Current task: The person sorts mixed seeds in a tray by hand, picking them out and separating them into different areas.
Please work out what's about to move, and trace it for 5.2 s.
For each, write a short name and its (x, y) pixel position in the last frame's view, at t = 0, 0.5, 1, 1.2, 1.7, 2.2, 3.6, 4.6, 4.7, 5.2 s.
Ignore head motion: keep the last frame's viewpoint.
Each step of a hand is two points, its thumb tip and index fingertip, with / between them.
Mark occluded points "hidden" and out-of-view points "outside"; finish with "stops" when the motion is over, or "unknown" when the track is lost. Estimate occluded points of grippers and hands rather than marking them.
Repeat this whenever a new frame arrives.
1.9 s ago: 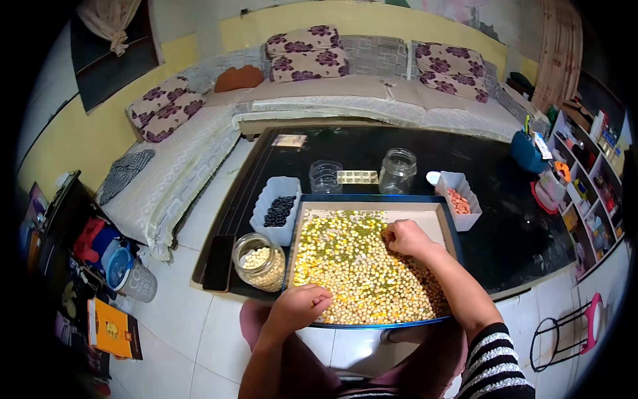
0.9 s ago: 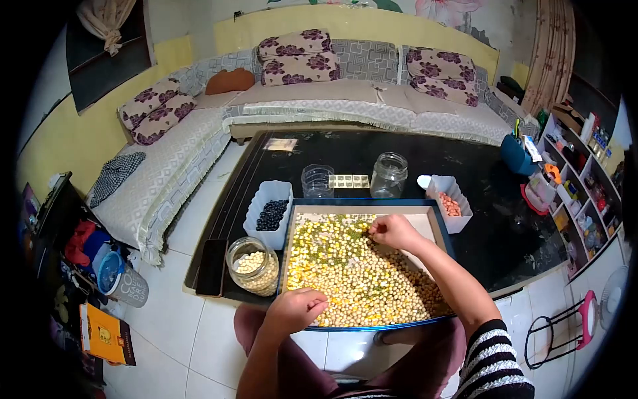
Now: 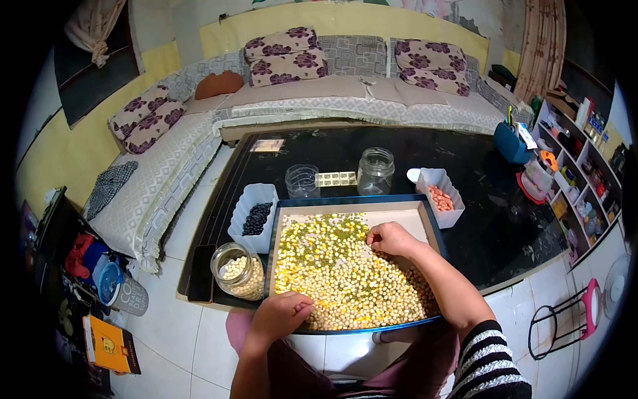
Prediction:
small pale soybean: hidden hidden (344, 234) (268, 243) hidden hidden hidden hidden hidden hidden
right hand: (373, 245)/(370, 240) (373, 243)/(372, 241) (347, 235)/(346, 234) (274, 237)/(270, 234) (315, 231)/(317, 229) (366, 238)/(362, 234) (272, 239)/(271, 235) (351, 240)/(349, 234) (354, 241)/(351, 237) (362, 235)/(361, 232)

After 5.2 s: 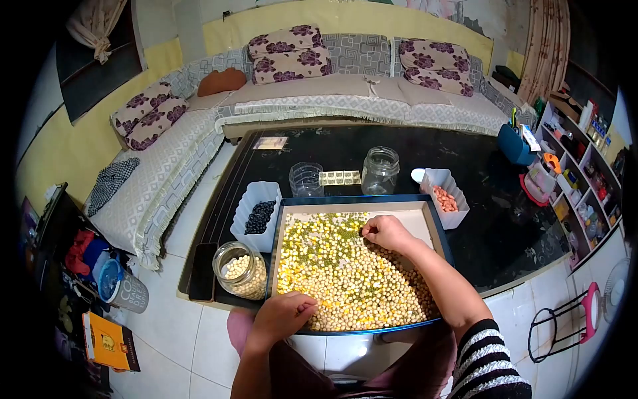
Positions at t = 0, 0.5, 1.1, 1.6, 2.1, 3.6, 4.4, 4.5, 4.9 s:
right hand: (366, 235)/(365, 232) (302, 237)/(302, 236) (338, 232)/(334, 227) (370, 246)/(367, 241) (373, 247)/(371, 242) (329, 237)/(329, 232) (359, 236)/(358, 232) (357, 241)/(357, 237) (364, 244)/(362, 240)

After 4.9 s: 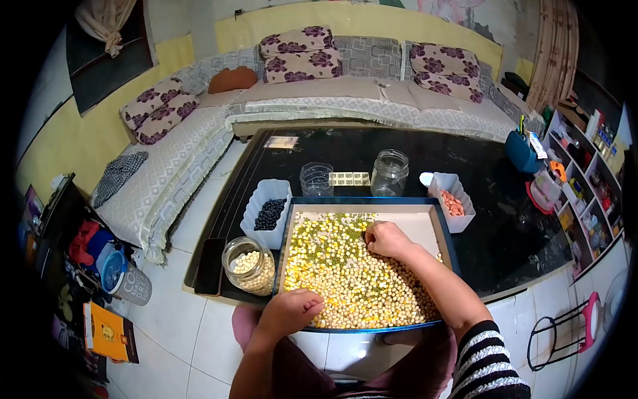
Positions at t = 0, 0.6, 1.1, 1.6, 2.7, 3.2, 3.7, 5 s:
right hand: (371, 245)/(370, 241) (363, 246)/(362, 243) (314, 236)/(315, 234) (298, 233)/(299, 226) (362, 244)/(360, 243) (359, 248)/(357, 247) (362, 253)/(360, 252) (282, 238)/(277, 230)

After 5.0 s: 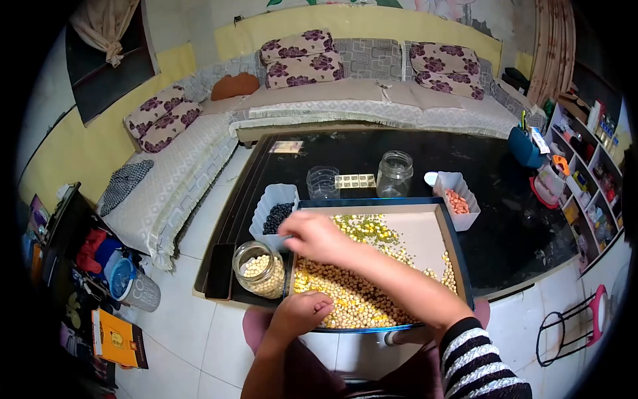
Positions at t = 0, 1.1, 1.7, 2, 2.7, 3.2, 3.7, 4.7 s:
right hand: (291, 241)/(286, 233) (376, 237)/(373, 233) (373, 245)/(372, 242) (352, 241)/(352, 239) (325, 228)/(323, 225) (349, 243)/(346, 237) (372, 233)/(370, 230) (261, 258)/(258, 251)

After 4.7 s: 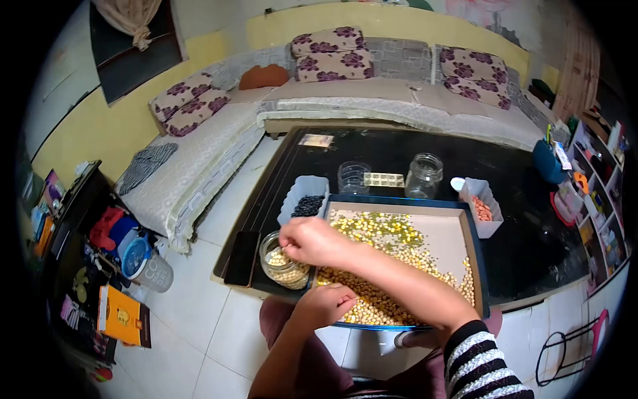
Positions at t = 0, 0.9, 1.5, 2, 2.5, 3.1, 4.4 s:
right hand: (291, 247)/(289, 241) (399, 238)/(398, 233) (389, 241)/(385, 238) (332, 231)/(330, 228) (358, 227)/(357, 221) (386, 244)/(384, 241) (290, 246)/(285, 241)

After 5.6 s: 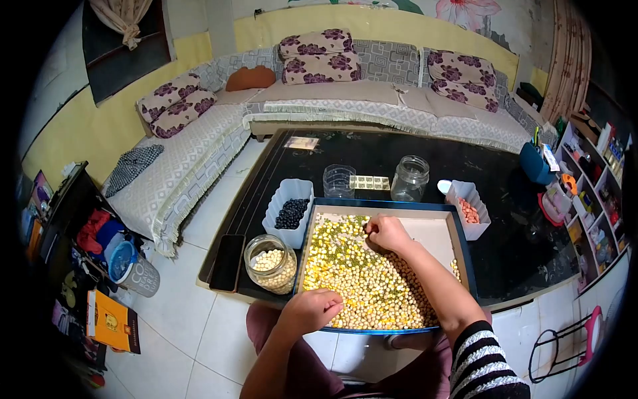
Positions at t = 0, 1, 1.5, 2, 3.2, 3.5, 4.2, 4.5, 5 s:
right hand: (372, 234)/(370, 231) (362, 236)/(362, 231) (360, 237)/(359, 234) (358, 239)/(357, 236) (367, 228)/(365, 225) (368, 228)/(366, 226) (361, 229)/(359, 227) (362, 233)/(363, 231) (286, 242)/(283, 240)

